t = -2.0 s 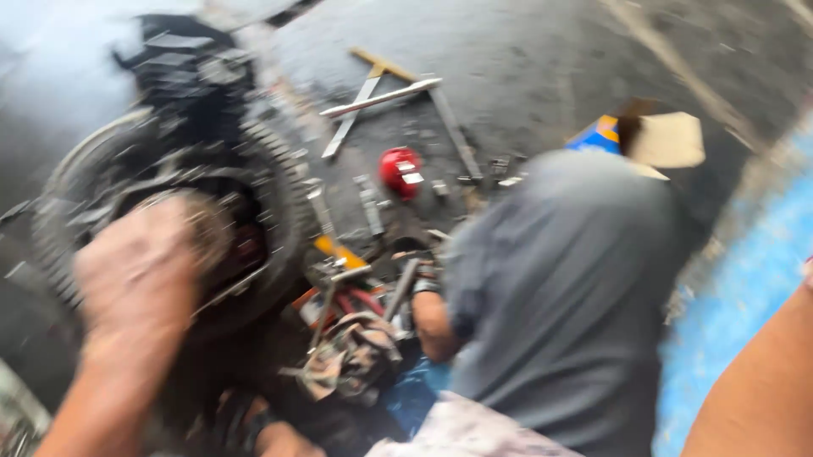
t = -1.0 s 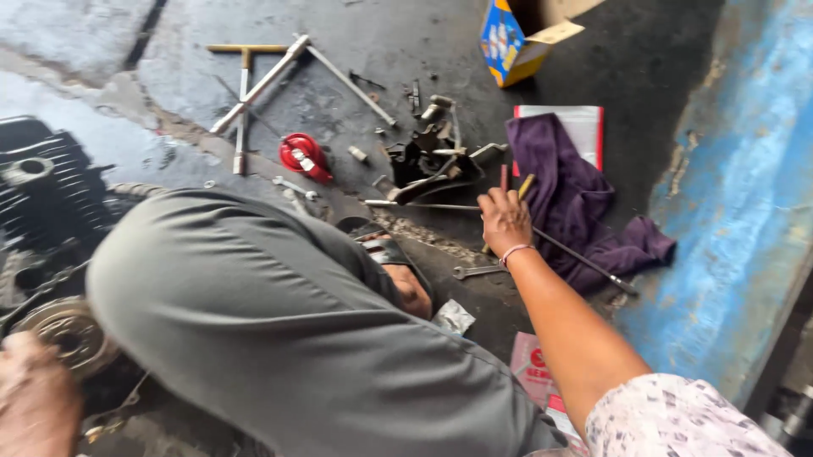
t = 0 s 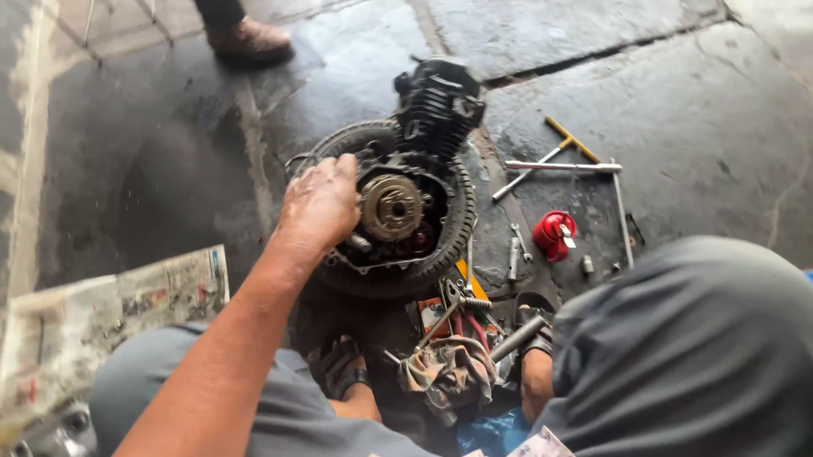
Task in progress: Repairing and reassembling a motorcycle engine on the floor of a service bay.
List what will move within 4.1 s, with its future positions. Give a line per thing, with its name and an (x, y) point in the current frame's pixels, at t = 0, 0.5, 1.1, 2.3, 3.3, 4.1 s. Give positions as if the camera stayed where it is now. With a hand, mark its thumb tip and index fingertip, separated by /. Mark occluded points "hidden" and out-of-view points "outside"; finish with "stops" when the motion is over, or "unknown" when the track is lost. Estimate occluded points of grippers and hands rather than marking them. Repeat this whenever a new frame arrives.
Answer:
red T-handle socket wrench: (627, 347) (616, 278) (516, 274) (490, 243) (463, 226) (468, 240)
black motorcycle engine: (406, 178) (387, 175) (378, 171) (381, 167) stops
left hand: (356, 193)/(347, 171) (388, 209)/(409, 188) (387, 217)/(391, 224) (388, 225)/(396, 217) (387, 230)/(396, 215) (383, 230)/(392, 215)

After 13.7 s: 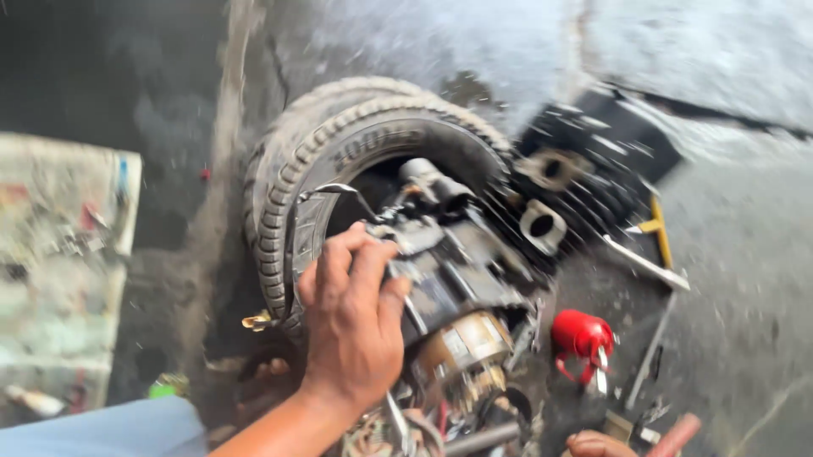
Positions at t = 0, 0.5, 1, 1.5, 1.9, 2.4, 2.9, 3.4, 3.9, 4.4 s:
red T-handle socket wrench: hidden (521, 451) outside outside outside outside outside outside outside outside
black motorcycle engine: (489, 241) (518, 309) stops
left hand: (403, 285)/(396, 251) outside outside outside outside outside outside outside outside outside

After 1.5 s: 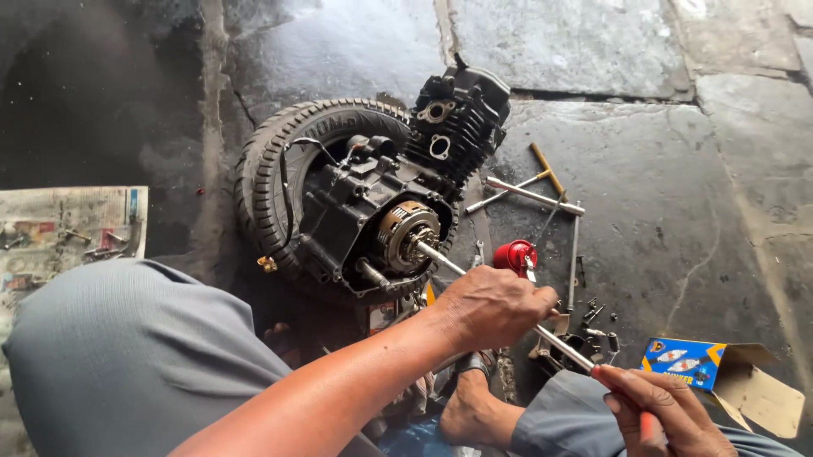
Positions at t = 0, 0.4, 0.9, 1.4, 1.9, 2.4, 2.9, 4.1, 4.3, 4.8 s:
red T-handle socket wrench: (553, 340) (571, 342) (571, 340) (557, 351) (553, 325) (559, 337) (563, 346) (553, 367) (546, 368) (553, 366)
left hand: (539, 310)/(529, 304) (585, 338)/(572, 325) (612, 352)/(580, 340) (560, 332)/(552, 328) (554, 306)/(552, 306) (574, 324)/(553, 318) (572, 325)/(544, 318) (556, 351)/(540, 341) (554, 348)/(536, 336) (563, 349)/(541, 335)
right hand: (627, 389)/(616, 368) (610, 396)/(627, 362) (632, 416)/(642, 402) outside/(601, 447) (616, 437)/(618, 425) (671, 393)/(677, 390) (660, 401)/(670, 375) (610, 429)/(613, 398) (610, 439)/(604, 395) (627, 429)/(621, 400)

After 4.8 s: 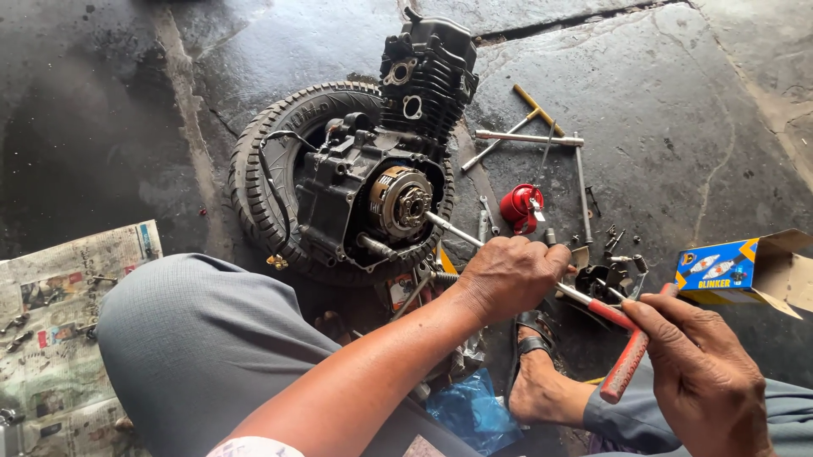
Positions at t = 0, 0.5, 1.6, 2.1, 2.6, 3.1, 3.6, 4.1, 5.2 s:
red T-handle socket wrench: (563, 288) (573, 273) (590, 273) (578, 285) (579, 281) (580, 280) (577, 280) (583, 280) (572, 277)
left hand: (570, 271)/(546, 264) (620, 277)/(596, 265) (605, 261)/(584, 253) (582, 268)/(578, 261) (575, 263)/(572, 258) (578, 265)/(574, 259) (593, 259)/(574, 253) stops
right hand: (647, 329)/(633, 302) (638, 354)/(680, 308) (700, 343)/(713, 288) (641, 335)/(638, 291) (626, 334)/(631, 290) (628, 337)/(630, 291) (677, 323)/(669, 296) (673, 304)/(669, 307) (657, 316)/(665, 296)

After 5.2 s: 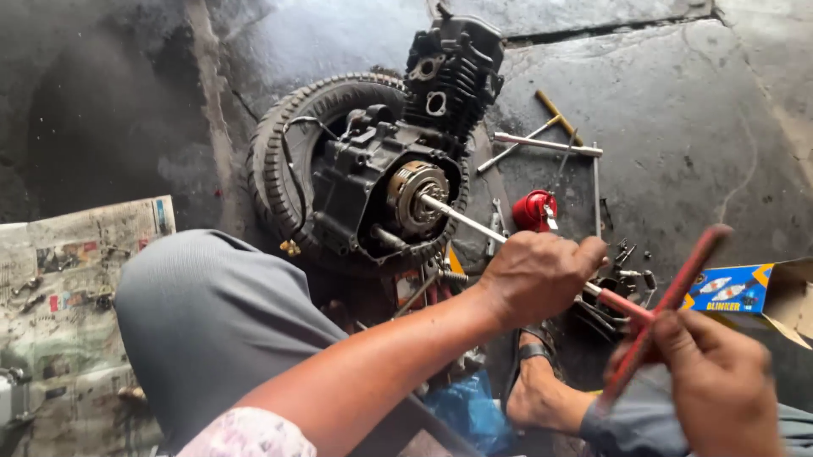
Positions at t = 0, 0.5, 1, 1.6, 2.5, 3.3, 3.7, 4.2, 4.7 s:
red T-handle socket wrench: (584, 286) (590, 305) (593, 314) (590, 312) (595, 308) (594, 306) (591, 293) (608, 302) (602, 284)
left hand: (602, 267)/(582, 264) (595, 285)/(592, 280) (589, 294)/(585, 290) (592, 287)/(587, 285) (589, 281)/(581, 279) (590, 280)/(584, 278) (587, 279)/(585, 274) (605, 279)/(606, 274) (593, 261)/(592, 257)
right hand: (666, 330)/(676, 310) (660, 330)/(635, 326) (645, 342)/(641, 329) (691, 324)/(688, 311) (684, 345)/(679, 349) (684, 342)/(714, 318) (668, 343)/(662, 324) (719, 328)/(700, 310) (709, 306)/(697, 283)

